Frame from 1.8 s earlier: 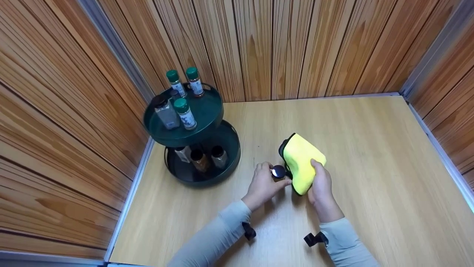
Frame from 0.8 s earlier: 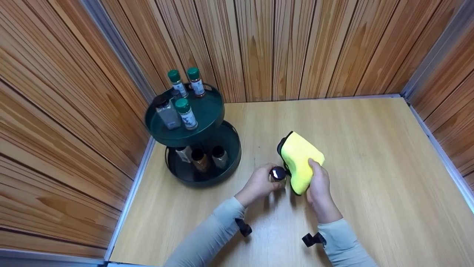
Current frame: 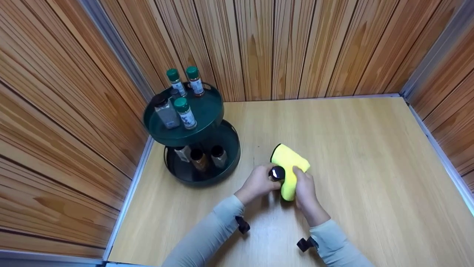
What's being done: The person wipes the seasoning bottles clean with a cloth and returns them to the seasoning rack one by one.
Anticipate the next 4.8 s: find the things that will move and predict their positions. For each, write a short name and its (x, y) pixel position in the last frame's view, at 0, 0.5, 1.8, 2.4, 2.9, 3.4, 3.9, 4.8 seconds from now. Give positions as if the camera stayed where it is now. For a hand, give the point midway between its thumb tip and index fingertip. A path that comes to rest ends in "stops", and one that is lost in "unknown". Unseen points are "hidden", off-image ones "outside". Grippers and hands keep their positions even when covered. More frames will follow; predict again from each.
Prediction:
yellow cloth with black trim: (290, 168) (289, 170) (292, 170) (297, 163) (303, 163) (302, 163) (302, 163) (298, 161)
right hand: (296, 168) (294, 171) (299, 170) (308, 161) (314, 160) (313, 160) (315, 161) (310, 159)

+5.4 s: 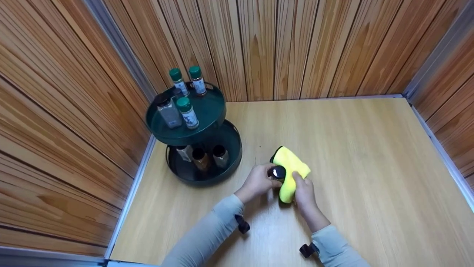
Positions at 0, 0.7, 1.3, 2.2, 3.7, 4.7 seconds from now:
yellow cloth with black trim: (290, 170) (291, 169) (292, 169) (294, 164) (295, 166) (299, 165)
black-capped bottle of yellow seasoning: (277, 174) (278, 174) (277, 174) (277, 174) (277, 165) (276, 161)
left hand: (285, 177) (285, 178) (285, 179) (283, 179) (286, 166) (282, 160)
right hand: (296, 173) (298, 170) (299, 170) (303, 164) (300, 167) (309, 164)

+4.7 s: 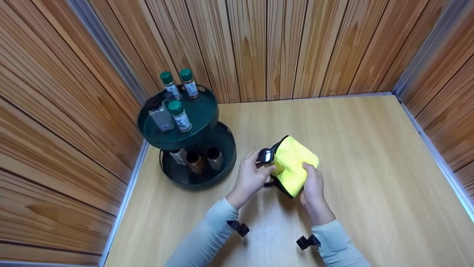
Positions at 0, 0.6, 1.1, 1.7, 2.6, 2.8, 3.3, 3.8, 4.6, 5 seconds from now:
black-capped bottle of yellow seasoning: (270, 162) (271, 158) (267, 158) (271, 158) (265, 159) (261, 155) (249, 147) (238, 140) (229, 135) (226, 133)
left hand: (276, 161) (276, 157) (272, 157) (276, 156) (271, 159) (267, 155) (254, 145) (243, 137) (233, 130) (230, 128)
right hand: (303, 163) (295, 164) (303, 163) (293, 165) (299, 167) (300, 167) stops

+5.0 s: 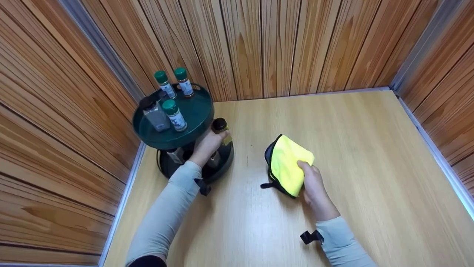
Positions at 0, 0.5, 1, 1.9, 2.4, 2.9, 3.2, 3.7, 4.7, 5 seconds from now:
left hand: (226, 126) (220, 126) (216, 126) (220, 130) (221, 133) (220, 129) (220, 128) (220, 131) (219, 130) (220, 127)

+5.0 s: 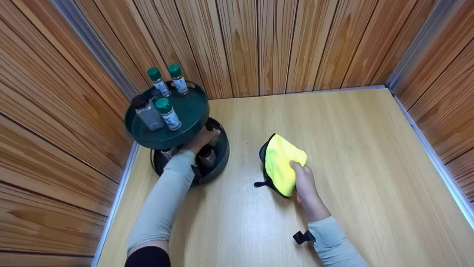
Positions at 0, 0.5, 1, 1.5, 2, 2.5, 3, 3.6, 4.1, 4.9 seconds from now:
yellow cloth with black trim: (282, 165) (286, 161) (289, 159) (292, 156) (290, 154) (286, 154) (279, 160) (273, 163) (273, 166) (275, 167)
left hand: (215, 126) (221, 121) (225, 123) (226, 125) (230, 126) (235, 128) (236, 133) (236, 139) (238, 143) (245, 149)
right hand: (292, 164) (296, 162) (298, 160) (301, 161) (299, 163) (298, 164) (292, 167) (287, 171) (286, 174) (284, 179)

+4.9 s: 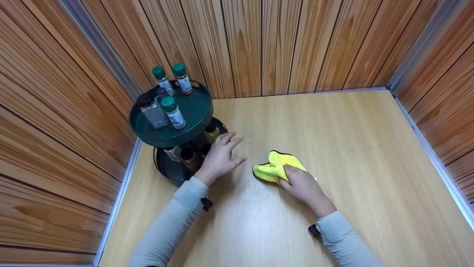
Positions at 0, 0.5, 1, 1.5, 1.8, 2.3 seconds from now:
left hand: (248, 148) (248, 152) (255, 153) (261, 159) (266, 165) unknown

